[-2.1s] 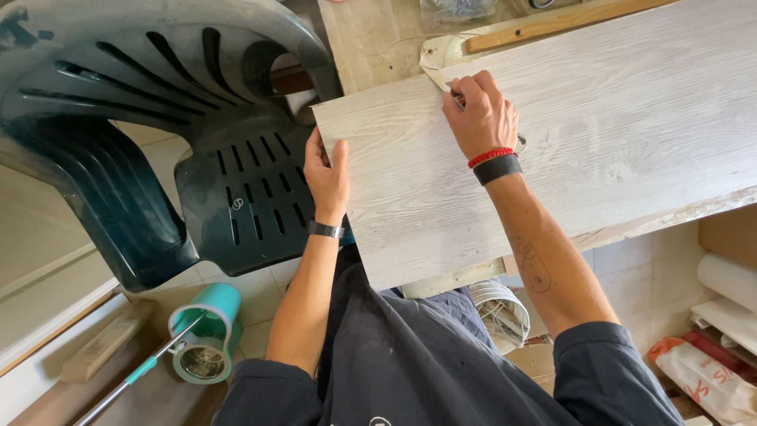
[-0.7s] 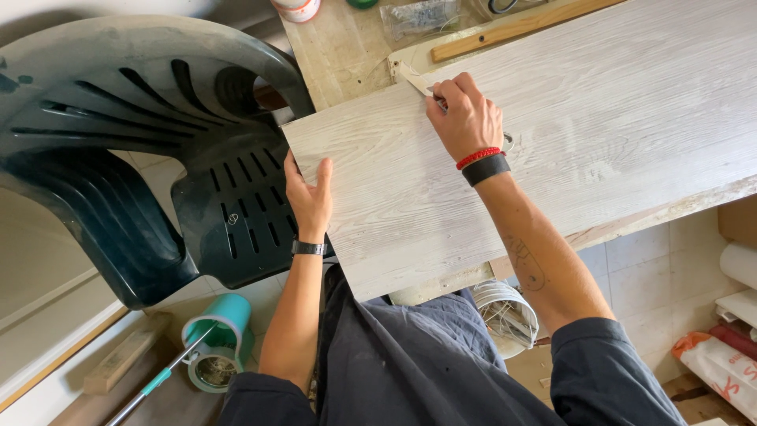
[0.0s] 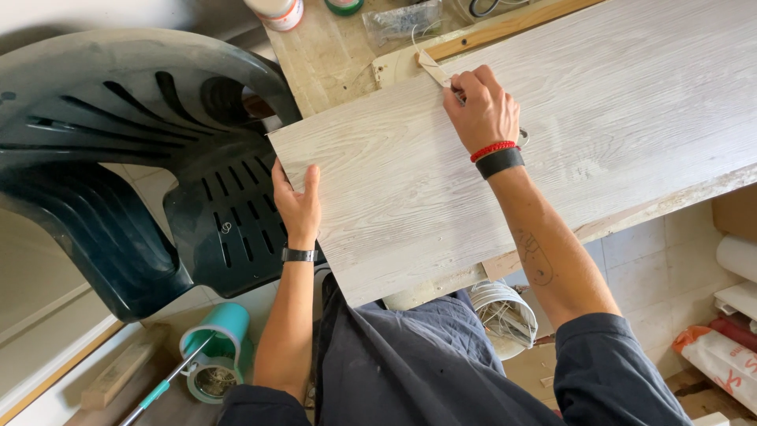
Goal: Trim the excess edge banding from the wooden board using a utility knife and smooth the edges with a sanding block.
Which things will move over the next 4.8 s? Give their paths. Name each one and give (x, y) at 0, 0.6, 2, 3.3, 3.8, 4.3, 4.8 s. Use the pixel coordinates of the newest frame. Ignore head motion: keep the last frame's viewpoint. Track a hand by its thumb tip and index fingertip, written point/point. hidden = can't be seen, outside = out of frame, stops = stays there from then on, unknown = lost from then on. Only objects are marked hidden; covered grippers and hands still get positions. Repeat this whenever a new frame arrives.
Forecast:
utility knife: (454, 91) (533, 59) (483, 80) (649, 164) (571, 259) (584, 259) (587, 257)
left hand: (312, 168)/(287, 150) (316, 168)/(288, 150) (329, 162)/(291, 149) (319, 169)/(283, 158) (538, 235)/(540, 187) (570, 235)/(593, 187) (578, 239)/(593, 188)
right hand: (452, 90)/(457, 96) (533, 59)/(531, 66) (478, 81)/(486, 81) (641, 171)/(652, 154) (562, 262)/(575, 251) (583, 254)/(589, 247) (586, 252)/(591, 247)

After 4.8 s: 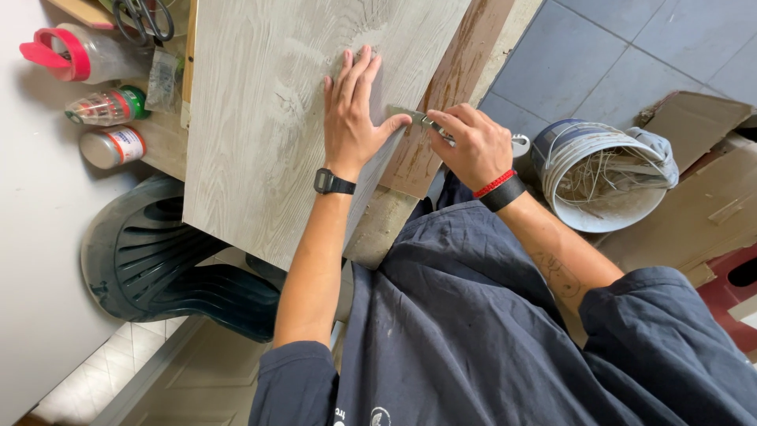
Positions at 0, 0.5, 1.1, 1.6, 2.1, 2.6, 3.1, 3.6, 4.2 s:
utility knife: (436, 128) (436, 128) (441, 126) (437, 130) (447, 117) (445, 115) (452, 105) (449, 109) (459, 95)
left hand: (415, 117)/(377, 58) (416, 120)/(377, 59) (418, 116)/(381, 57) (414, 121)/(380, 56) (425, 104)/(381, 53) (424, 104)/(384, 52) (431, 91)/(385, 49) (429, 100)/(385, 47) (440, 82)/(390, 37)
right hand: (432, 123)/(430, 115) (434, 124)/(431, 117) (435, 122)/(434, 114) (434, 127)/(432, 118) (443, 112)/(443, 104) (442, 114)/(440, 104) (450, 102)/(448, 93) (446, 107)/(445, 96) (455, 92)/(454, 83)

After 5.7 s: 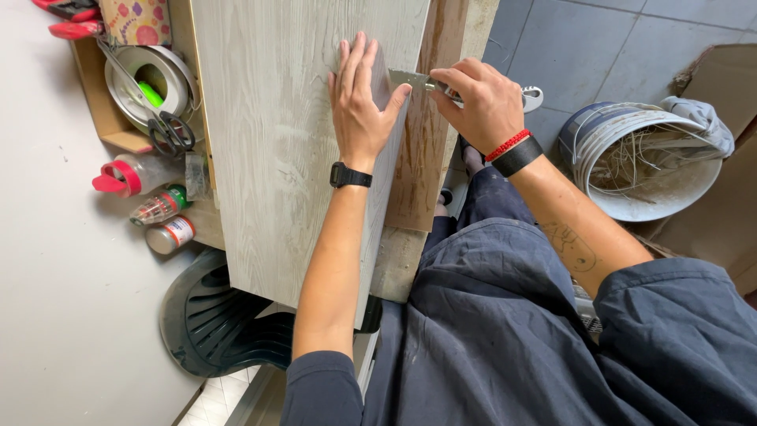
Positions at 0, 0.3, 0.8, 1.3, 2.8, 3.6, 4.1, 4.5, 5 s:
utility knife: (441, 88) (446, 61) (449, 42) (452, 28) outside outside outside outside outside
left hand: (409, 82)/(373, 41) (412, 62)/(366, 10) (404, 65)/(365, 9) (403, 68)/(364, 11) outside outside outside outside outside
right hand: (437, 85)/(435, 77) (442, 59)/(441, 52) (444, 37)/(443, 31) (448, 23)/(447, 17) outside outside outside outside outside

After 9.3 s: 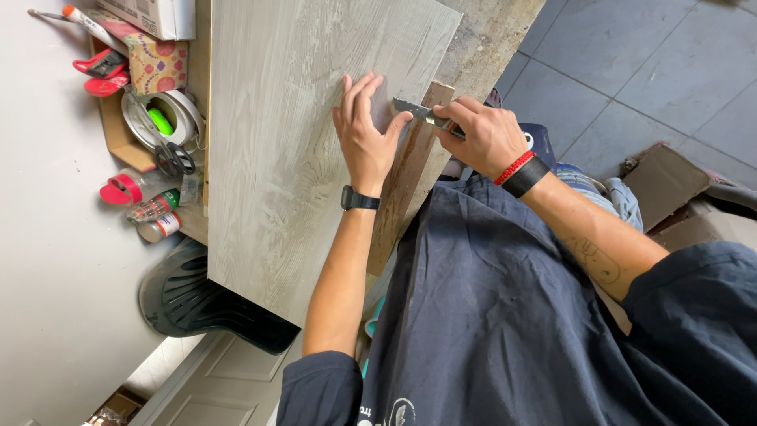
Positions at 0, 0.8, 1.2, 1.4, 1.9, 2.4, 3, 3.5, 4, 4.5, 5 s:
utility knife: (436, 120) (442, 110) (441, 111) (437, 116) (437, 114) (442, 107) (443, 107) (442, 104) (449, 91) (456, 80) (448, 87)
left hand: (411, 114)/(379, 81) (417, 103)/(385, 72) (416, 103)/(385, 75) (411, 112)/(381, 82) (411, 110)/(383, 81) (416, 102)/(386, 73) (419, 101)/(386, 69) (417, 97)/(387, 67) (424, 83)/(389, 51) (431, 68)/(397, 35) (423, 77)/(392, 44)
right hand: (442, 127)/(439, 114) (445, 118)/(445, 105) (443, 119)/(444, 106) (440, 126)/(439, 110) (441, 125)/(440, 108) (447, 115)/(445, 102) (446, 114)/(446, 101) (443, 113)/(445, 97) (454, 96)/(453, 85) (461, 86)/(461, 73) (452, 93)/(450, 80)

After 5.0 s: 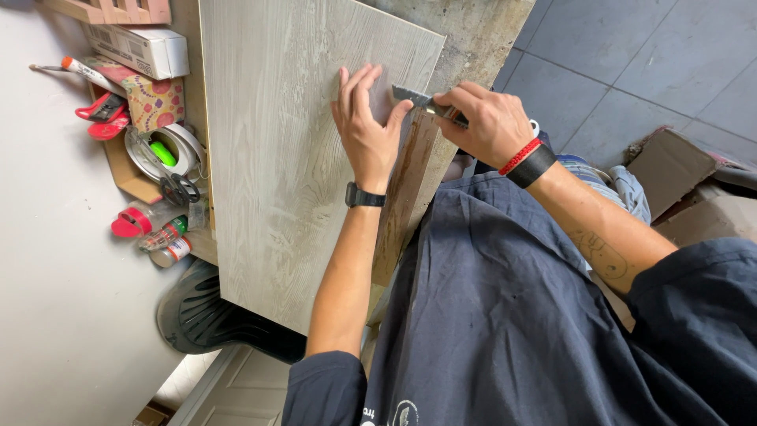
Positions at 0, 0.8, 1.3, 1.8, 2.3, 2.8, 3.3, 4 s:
utility knife: (438, 108) (440, 103) (446, 91) (447, 83) (446, 86) (454, 65) (453, 67) (470, 40)
left hand: (412, 103)/(379, 71) (415, 96)/(383, 67) (421, 84)/(387, 54) (422, 76)/(389, 44) (419, 77)/(390, 47) (429, 55)/(398, 24) (426, 56)/(397, 24) (434, 23)/(421, 6)
right hand: (442, 113)/(439, 101) (446, 108)/(445, 97) (450, 97)/(451, 85) (455, 89)/(451, 78) (451, 93)/(451, 79) (462, 72)/(460, 59) (457, 75)/(459, 62) (477, 45)/(475, 45)

